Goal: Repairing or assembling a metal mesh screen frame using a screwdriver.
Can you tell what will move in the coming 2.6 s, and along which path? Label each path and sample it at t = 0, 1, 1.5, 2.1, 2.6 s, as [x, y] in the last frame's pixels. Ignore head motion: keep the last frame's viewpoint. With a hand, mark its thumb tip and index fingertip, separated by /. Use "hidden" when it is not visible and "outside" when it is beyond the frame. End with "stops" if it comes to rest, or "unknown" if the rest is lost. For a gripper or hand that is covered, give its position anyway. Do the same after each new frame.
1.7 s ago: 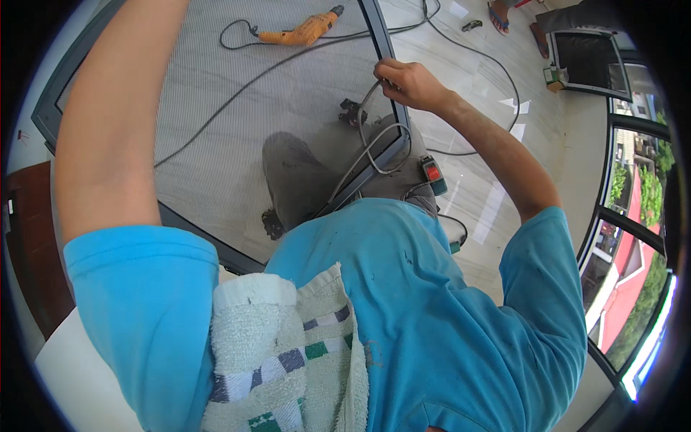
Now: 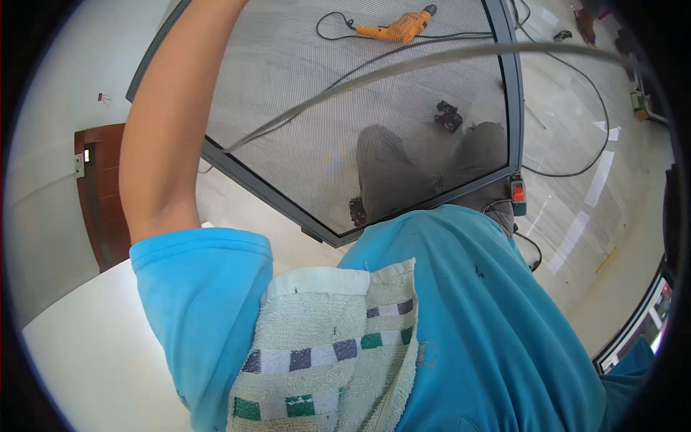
gray metal mesh screen frame: [340, 92] [334, 95] [373, 80] [352, 90] [387, 73]
gray rubber spline cord: hidden [570, 179] [477, 79] stops
left hand: outside outside outside [249, 138]/[247, 139] [283, 50]/[281, 58]

